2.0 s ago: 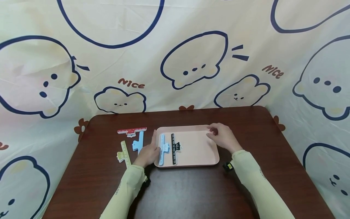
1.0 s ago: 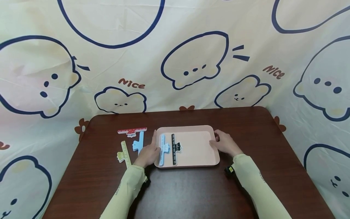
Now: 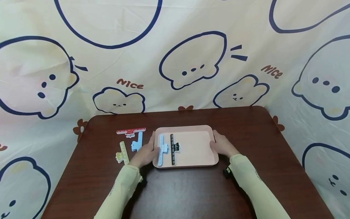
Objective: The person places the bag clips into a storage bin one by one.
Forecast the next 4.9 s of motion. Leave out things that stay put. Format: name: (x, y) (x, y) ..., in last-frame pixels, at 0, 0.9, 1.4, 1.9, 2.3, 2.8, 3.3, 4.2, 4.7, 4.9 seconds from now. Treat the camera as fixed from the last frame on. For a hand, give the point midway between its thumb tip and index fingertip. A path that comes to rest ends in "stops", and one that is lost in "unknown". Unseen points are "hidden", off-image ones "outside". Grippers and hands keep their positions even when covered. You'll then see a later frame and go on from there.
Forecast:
left hand: (153, 139) (133, 140) (132, 145) (133, 147) (133, 147) (132, 144) (131, 139) (135, 144) (135, 139) (136, 139)

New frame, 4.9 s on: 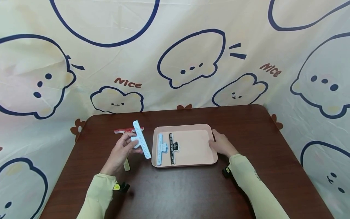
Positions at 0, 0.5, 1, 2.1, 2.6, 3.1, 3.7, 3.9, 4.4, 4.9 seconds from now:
light blue bag clip: (141, 140) (146, 143) (156, 142) (185, 139) (189, 137) (191, 137) (196, 141) (198, 140) (201, 144) (204, 144)
left hand: (135, 138) (139, 141) (149, 140) (178, 136) (182, 134) (182, 136) (187, 138) (189, 138) (193, 141) (196, 141)

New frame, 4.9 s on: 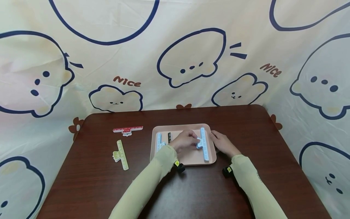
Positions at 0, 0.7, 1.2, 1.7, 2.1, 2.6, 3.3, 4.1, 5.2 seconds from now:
left hand: (196, 141) (196, 142) (197, 142) (197, 143) (197, 143) (197, 142) (194, 140) (161, 133) (127, 132)

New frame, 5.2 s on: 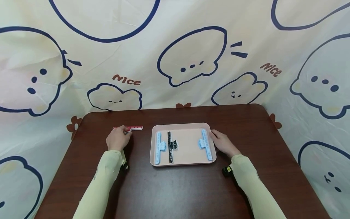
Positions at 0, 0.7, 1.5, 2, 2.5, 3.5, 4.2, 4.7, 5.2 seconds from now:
red bag clip: (128, 128) (129, 128) (133, 126) (141, 124) (160, 131) (183, 136) (189, 139) (192, 142) (194, 143)
left hand: (126, 132) (123, 128) (125, 127) (134, 123) (151, 128) (175, 133) (182, 135) (184, 138) (187, 140)

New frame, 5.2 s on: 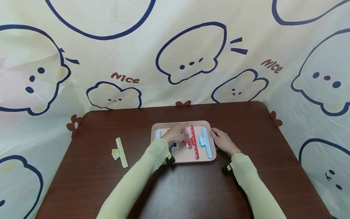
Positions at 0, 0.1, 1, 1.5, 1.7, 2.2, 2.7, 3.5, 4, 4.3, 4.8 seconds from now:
left hand: (186, 139) (187, 139) (188, 139) (189, 140) (189, 140) (189, 140) (189, 140) (171, 132) (133, 143) (120, 152) (116, 151)

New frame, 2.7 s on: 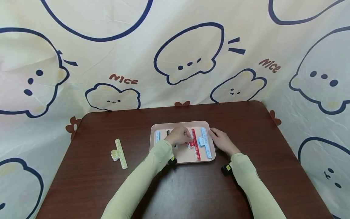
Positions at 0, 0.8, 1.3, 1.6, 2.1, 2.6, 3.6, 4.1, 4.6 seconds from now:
yellow bag clip: (120, 154) (120, 154) (120, 154) (120, 154) (118, 157) (118, 157) (134, 145) (148, 144) (161, 141)
left hand: (188, 140) (170, 132) (132, 144) (120, 153) (115, 152) (115, 150) (127, 140) (141, 140) (152, 137)

